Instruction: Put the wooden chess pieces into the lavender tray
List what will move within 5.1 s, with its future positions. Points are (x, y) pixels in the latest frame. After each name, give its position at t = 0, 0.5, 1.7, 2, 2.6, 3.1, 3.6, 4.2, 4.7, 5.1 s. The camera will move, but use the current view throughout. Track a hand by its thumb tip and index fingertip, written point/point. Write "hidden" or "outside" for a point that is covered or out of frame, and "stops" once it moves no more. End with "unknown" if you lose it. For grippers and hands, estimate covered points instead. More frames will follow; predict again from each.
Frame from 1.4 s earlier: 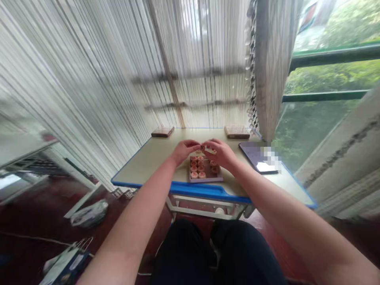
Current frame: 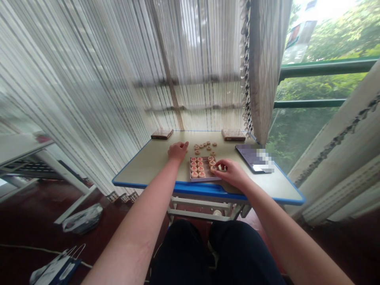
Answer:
left hand: (188, 143)/(185, 148) (188, 143)/(185, 149) (188, 150)/(187, 146) (190, 150)/(188, 146) (189, 152)/(191, 148) (193, 151)/(192, 148) (191, 152)/(191, 146) (192, 153)/(192, 148) stops
right hand: (214, 171)/(216, 169) (215, 171)/(216, 168) (217, 144)/(214, 140) (216, 146)/(215, 146) (220, 152)/(219, 150) (213, 148)/(210, 146) (205, 145)/(202, 144) (205, 146)/(202, 145) (200, 151)/(199, 150) (199, 153)/(198, 150)

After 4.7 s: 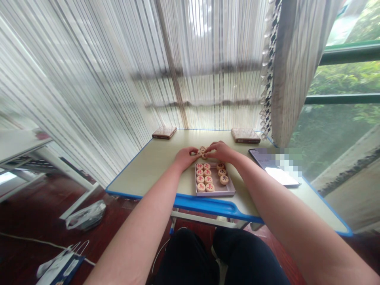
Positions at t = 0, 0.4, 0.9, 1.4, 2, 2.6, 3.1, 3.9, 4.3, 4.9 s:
round wooden chess piece: (205, 155) (206, 156) (208, 154) (218, 170) (220, 185) (222, 188) (224, 187) stops
round wooden chess piece: hidden hidden hidden hidden (232, 161) (232, 161) (232, 161) (232, 161) (232, 161) (239, 167)
right hand: (207, 154)/(205, 153) (206, 157)/(204, 154) (209, 159)/(206, 157) (218, 176)/(220, 172) (220, 190)/(222, 185) (223, 197)/(219, 192) (226, 196)/(223, 192) (234, 193)/(227, 193) (240, 166)/(232, 160) (236, 166)/(233, 162)

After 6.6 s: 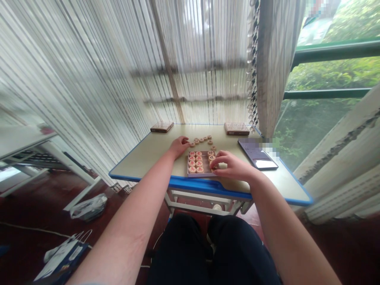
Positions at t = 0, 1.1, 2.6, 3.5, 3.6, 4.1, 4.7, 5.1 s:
round wooden chess piece: (213, 148) (213, 148) (213, 147) (206, 137) (206, 136) (206, 138) (205, 154) (206, 155)
left hand: (191, 144)/(188, 140) (193, 147)/(192, 145) (195, 142)/(194, 141) (205, 137)/(204, 134) (206, 137)/(204, 134) (205, 133)/(205, 132) (198, 135)/(197, 134) (198, 135)/(197, 134)
right hand: (214, 172)/(212, 169) (225, 153)/(218, 150) (219, 148)/(214, 144) (210, 142)/(208, 136) (208, 141)/(208, 137) (207, 140)/(208, 138) (205, 154)/(206, 152) (205, 158)/(206, 156)

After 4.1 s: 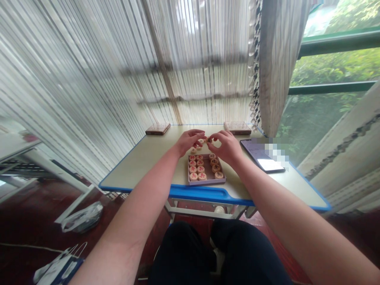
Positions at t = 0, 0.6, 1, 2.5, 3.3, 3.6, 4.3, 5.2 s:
round wooden chess piece: (207, 140) (207, 158) (207, 159) (206, 159) (206, 159) (206, 159) hidden hidden
round wooden chess piece: hidden hidden hidden (205, 141) (206, 142) (207, 143) (206, 158) (206, 157)
left hand: (205, 135)/(205, 134) (197, 137)/(196, 136) (197, 137)/(196, 136) (203, 146)/(205, 140) (205, 142)/(205, 140) (203, 137)/(203, 137) (202, 138)/(202, 138) (199, 135)/(199, 140)
right hand: (209, 143)/(209, 140) (207, 158)/(208, 155) (207, 163)/(207, 160) (210, 146)/(206, 140) (208, 147)/(208, 142) (207, 149)/(210, 145) (205, 160)/(209, 155) (207, 154)/(207, 153)

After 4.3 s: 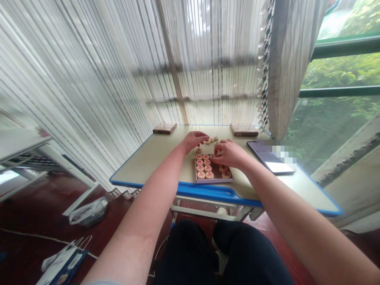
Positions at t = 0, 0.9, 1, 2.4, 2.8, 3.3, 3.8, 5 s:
left hand: (210, 137)/(209, 138) (207, 135)/(206, 139) (204, 140)/(204, 141) (209, 143)/(210, 141) (200, 141)/(204, 139) (198, 141)/(201, 140) stops
right hand: (212, 159)/(216, 154) (214, 153)/(214, 153) (222, 146)/(218, 144) (227, 146)/(222, 141) (219, 139)/(216, 137) (231, 142)/(226, 138) (228, 141)/(224, 138) (215, 149)/(213, 145)

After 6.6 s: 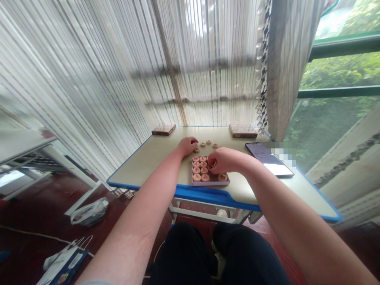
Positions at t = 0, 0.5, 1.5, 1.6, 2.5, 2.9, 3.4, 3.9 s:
round wooden chess piece: hidden hidden (223, 153) (223, 153) (210, 162) stops
round wooden chess piece: (215, 146) (215, 146) (215, 146) (215, 146) (215, 146) (215, 146) (215, 146) (223, 152)
left hand: (196, 144)/(198, 143) (197, 144)/(199, 143) (197, 149)/(200, 146) (196, 148)/(200, 145) (194, 150)/(197, 148) (195, 150)/(197, 148) stops
right hand: (214, 170)/(212, 169) (212, 167)/(211, 166) (224, 155)/(222, 152) (224, 155)/(225, 153) (212, 167)/(212, 163) (211, 167)/(210, 163) (220, 148)/(214, 142) (224, 152)/(222, 151)

